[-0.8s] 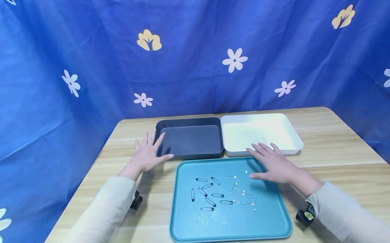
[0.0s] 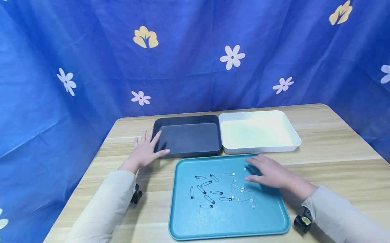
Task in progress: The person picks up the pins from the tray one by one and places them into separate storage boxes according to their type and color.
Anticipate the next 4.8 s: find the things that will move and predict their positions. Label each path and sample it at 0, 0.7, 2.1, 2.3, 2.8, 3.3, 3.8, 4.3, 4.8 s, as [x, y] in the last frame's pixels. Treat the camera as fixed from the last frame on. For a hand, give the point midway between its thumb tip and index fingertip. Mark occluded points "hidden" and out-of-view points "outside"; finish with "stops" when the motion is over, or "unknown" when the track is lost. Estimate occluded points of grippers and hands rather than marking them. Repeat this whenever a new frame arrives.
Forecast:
silver safety pin: [247, 172] [247, 172] [244, 173] [244, 172] [236, 156] [225, 147] [219, 141] [209, 138] [202, 136]
right hand: [236, 169] [238, 174] [241, 173] [239, 171] [231, 159] [220, 149] [213, 142] [202, 138] [194, 136]

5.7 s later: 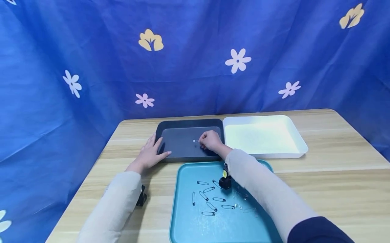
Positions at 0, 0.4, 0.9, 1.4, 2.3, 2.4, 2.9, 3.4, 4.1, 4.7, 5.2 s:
right hand: [189, 142] [189, 143] [187, 144] [188, 143] [189, 141] [189, 141] [195, 142] [204, 149] [215, 158] [222, 171] [223, 176]

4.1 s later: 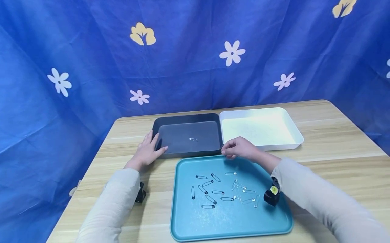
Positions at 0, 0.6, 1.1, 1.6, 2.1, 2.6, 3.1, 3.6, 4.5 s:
silver safety pin: [230, 173] [230, 173] [230, 173] [230, 174] [230, 174] [228, 171] [220, 161] [212, 152] [204, 135]
right hand: [212, 153] [219, 165] [221, 170] [223, 174] [224, 175] [222, 173] [214, 163] [205, 155] [196, 138]

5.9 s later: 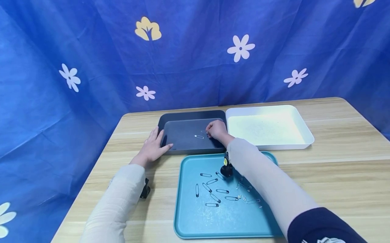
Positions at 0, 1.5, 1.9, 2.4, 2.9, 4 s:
right hand: [197, 132] [194, 133] [196, 137] [207, 145] [217, 155] [231, 179]

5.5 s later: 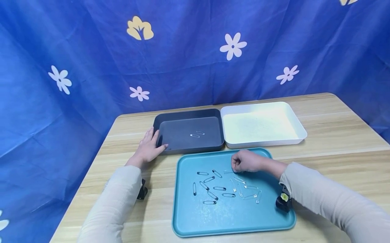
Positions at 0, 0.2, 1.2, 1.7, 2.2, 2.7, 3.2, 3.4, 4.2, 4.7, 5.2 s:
silver safety pin: [230, 173] [228, 169] [210, 146] [203, 138] [195, 133] [191, 137] [191, 140] stops
right hand: [226, 170] [225, 168] [205, 146] [197, 138] [188, 134] [185, 135] [185, 138] [185, 138] [186, 138] [188, 138] [196, 143]

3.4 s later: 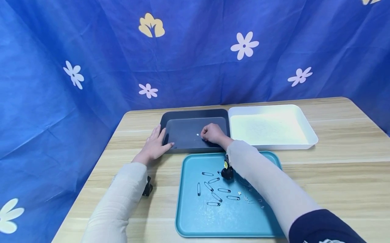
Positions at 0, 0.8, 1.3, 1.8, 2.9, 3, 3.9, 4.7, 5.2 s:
silver safety pin: [246, 183] [246, 183] [246, 183] [246, 183] [246, 183] [246, 183] [246, 184] [245, 181] [239, 167]
right hand: [192, 137] [193, 137] [195, 137] [203, 142] [226, 171] [227, 172] [236, 182] [236, 178] [228, 164]

